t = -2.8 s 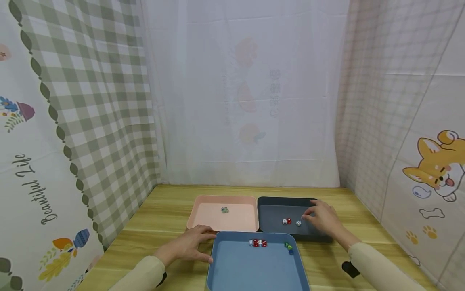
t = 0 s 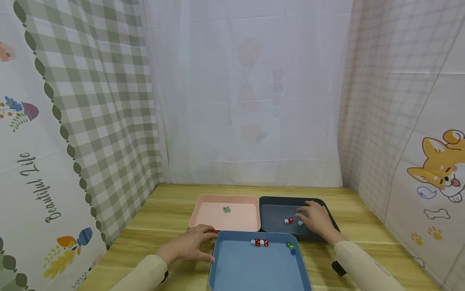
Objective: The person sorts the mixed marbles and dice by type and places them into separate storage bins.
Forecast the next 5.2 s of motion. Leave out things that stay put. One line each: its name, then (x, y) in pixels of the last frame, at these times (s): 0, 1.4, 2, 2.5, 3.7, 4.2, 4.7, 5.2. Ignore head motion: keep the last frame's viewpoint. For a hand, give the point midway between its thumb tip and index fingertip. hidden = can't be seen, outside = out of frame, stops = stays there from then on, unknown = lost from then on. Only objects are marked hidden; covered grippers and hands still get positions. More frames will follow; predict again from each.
red die: (266, 243) (266, 243) (266, 244) (266, 244) (281, 222) (304, 214) (314, 216) (312, 220)
right hand: (303, 216) (275, 244) (272, 248) (272, 250) (287, 226) (309, 218) (320, 220) (319, 222)

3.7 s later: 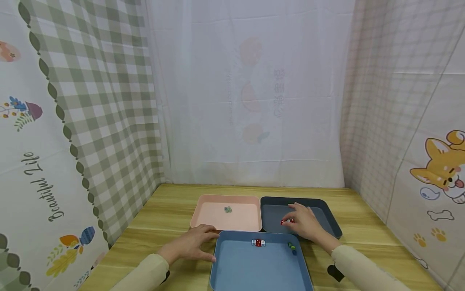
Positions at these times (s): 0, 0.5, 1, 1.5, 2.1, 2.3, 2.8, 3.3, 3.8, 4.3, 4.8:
red die: (283, 222) (305, 215) (315, 217) (314, 221) stops
right hand: (289, 227) (311, 218) (322, 220) (320, 223) (319, 220) (316, 219) (297, 220) (280, 229) (273, 243) (269, 247) (269, 249)

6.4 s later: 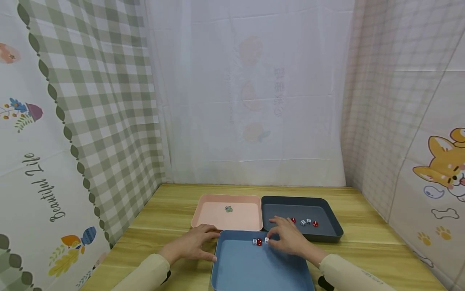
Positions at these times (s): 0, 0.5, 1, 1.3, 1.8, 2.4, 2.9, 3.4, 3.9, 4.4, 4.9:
white die: (267, 240) (270, 234) (275, 227) (281, 220) (296, 211) (305, 210) (301, 214) (299, 214) (302, 216) hidden hidden
right hand: (274, 244) (276, 238) (282, 231) (288, 224) (303, 215) (313, 215) (309, 218) (307, 218) (308, 216) (304, 215) (292, 218)

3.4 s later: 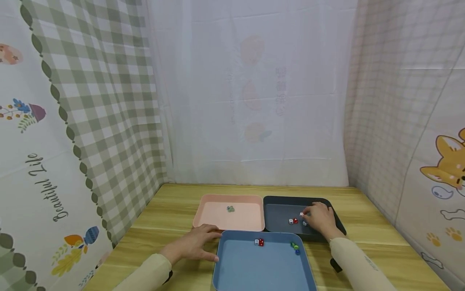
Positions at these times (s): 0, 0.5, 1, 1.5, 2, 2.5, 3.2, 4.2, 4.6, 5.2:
red die: (262, 242) (262, 242) (262, 242) (262, 242) (262, 242) (262, 242) (262, 242) (262, 244) (266, 237) (276, 225)
right hand: (309, 218) (310, 216) (306, 216) (294, 218) (284, 225) (273, 239) (269, 248) (269, 248) (271, 242) (283, 229)

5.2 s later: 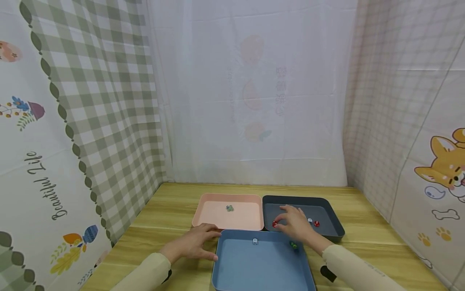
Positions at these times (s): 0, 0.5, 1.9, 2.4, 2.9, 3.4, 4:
red die: (275, 224) (291, 217) (315, 219) stops
right hand: (281, 228) (298, 221) (324, 215) (322, 214) (314, 214) (298, 215) (281, 221)

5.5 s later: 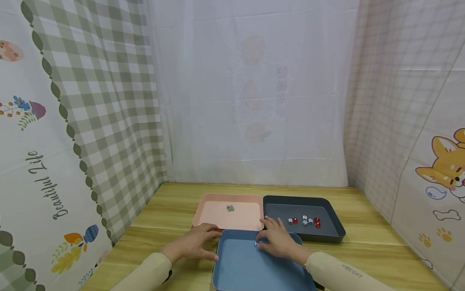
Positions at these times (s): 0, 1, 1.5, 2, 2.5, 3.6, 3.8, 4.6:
white die: (256, 242) (258, 238) (263, 228) (285, 215) (311, 209) (322, 217) (323, 221) hidden
right hand: (262, 248) (264, 241) (269, 231) (292, 219) (319, 213) (332, 218) (331, 216) (322, 213)

